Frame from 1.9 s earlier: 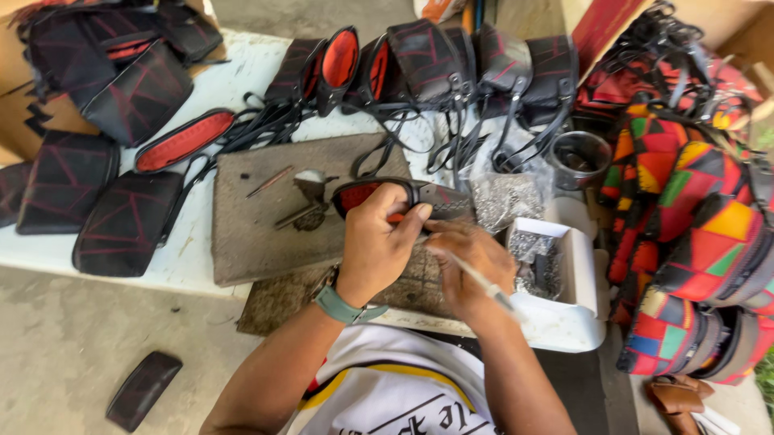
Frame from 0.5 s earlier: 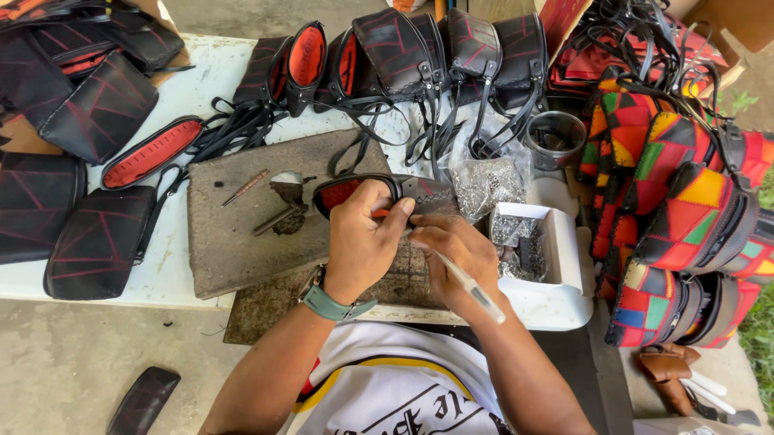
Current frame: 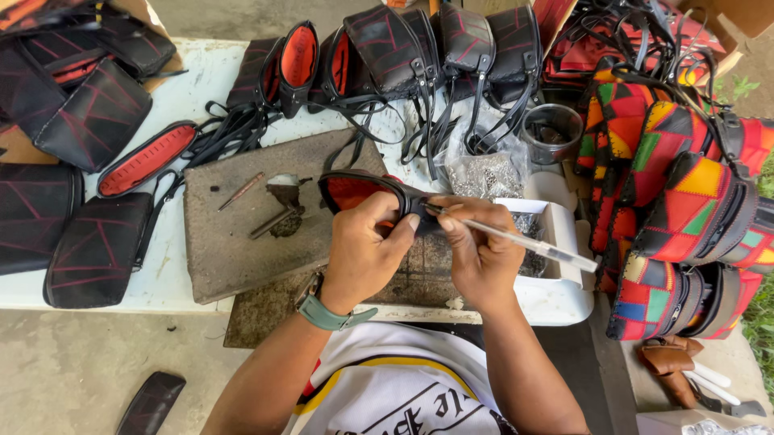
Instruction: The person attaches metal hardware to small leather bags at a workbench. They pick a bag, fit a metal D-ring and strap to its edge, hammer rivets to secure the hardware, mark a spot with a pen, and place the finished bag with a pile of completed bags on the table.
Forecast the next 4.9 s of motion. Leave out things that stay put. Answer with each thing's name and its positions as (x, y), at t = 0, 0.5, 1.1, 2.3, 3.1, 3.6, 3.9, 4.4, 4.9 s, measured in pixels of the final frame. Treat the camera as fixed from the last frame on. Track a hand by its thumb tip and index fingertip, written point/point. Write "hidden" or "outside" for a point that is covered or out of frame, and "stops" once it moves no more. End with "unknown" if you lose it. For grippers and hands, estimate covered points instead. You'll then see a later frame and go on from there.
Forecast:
black leather pouch with red lining: (381, 198) (383, 196) (394, 205) (394, 200) (376, 203) (351, 189) (356, 192) (359, 187) (384, 190)
clear ballpoint pen: (514, 238) (499, 246) (535, 240) (536, 215) (525, 199) (511, 216) (509, 214) (505, 212) (509, 220)
left hand: (412, 219)/(404, 219) (417, 220)/(410, 219) (410, 217)/(406, 211) (414, 215)/(404, 210) (356, 195)/(345, 216) (364, 200)/(362, 204) (358, 185)/(353, 197) (367, 199)/(361, 210) (369, 170)/(376, 180)
right hand: (444, 221)/(455, 216) (440, 218)/(452, 215) (451, 227)/(463, 221) (444, 226)/(449, 212) (529, 224)/(541, 221) (516, 243)/(532, 230) (516, 242)/(530, 230) (515, 237)/(536, 214) (413, 183)/(404, 171)

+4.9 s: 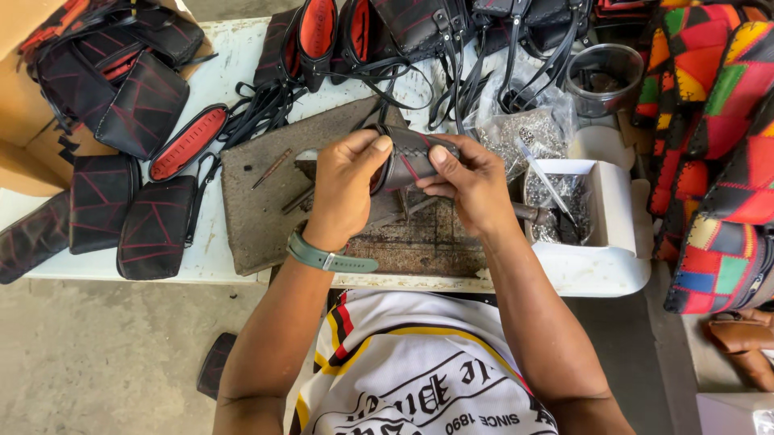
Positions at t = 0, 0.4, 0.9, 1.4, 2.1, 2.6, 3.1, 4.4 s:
black leather pouch with red lining: (406, 160) (416, 153) (419, 179) (405, 306) (357, 337) (329, 352) (327, 355) (320, 322)
grey rectangular work slab: (317, 186) (317, 186) (317, 186) (323, 180) (325, 207) stops
thin metal hole punch: (272, 168) (272, 168) (272, 168) (272, 168) (272, 168) (272, 168) (285, 215) (284, 218)
left hand: (387, 139)/(396, 149) (403, 131)/(400, 150) (392, 151)/(394, 158) (250, 203)/(231, 206) (282, 272)/(273, 293) (315, 218)/(288, 230) (299, 223)/(288, 237) (297, 226)/(285, 228)
right hand: (437, 149)/(429, 138) (444, 142)/(433, 132) (444, 228)/(461, 167) (436, 352)/(442, 292) (393, 376)/(387, 317) (361, 386)/(345, 337) (369, 380)/(352, 349) (348, 357)/(331, 325)

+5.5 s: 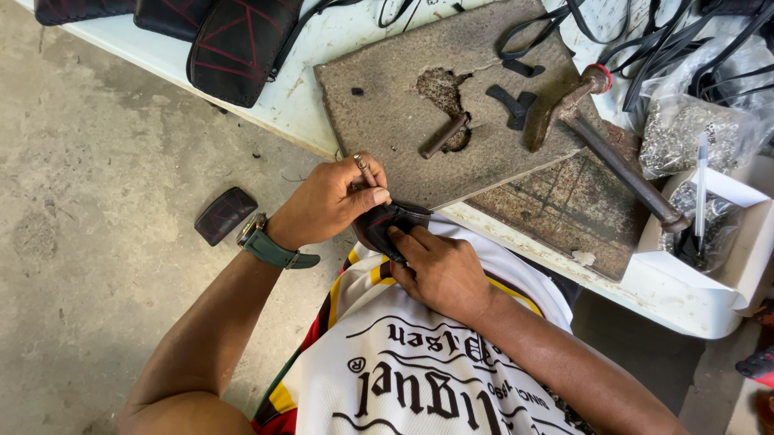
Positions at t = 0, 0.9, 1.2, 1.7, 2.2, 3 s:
thin metal hole punch: (368, 176) (374, 181) (383, 200) hidden hidden (384, 213)
metal hammer with red-rimmed head: (610, 155) (598, 141) (673, 95) (459, 191) (441, 215) (598, 172)
left hand: (387, 195)/(377, 189) (384, 200)/(380, 190) (390, 215)/(385, 201) (389, 218)/(392, 205) (381, 214)/(380, 203) (385, 220)/(381, 207)
right hand: (391, 268)/(394, 230) (591, 166)/(612, 144) (650, 132)/(665, 128) (505, 221)/(516, 195) (531, 230)/(529, 231) (385, 290)/(391, 259)

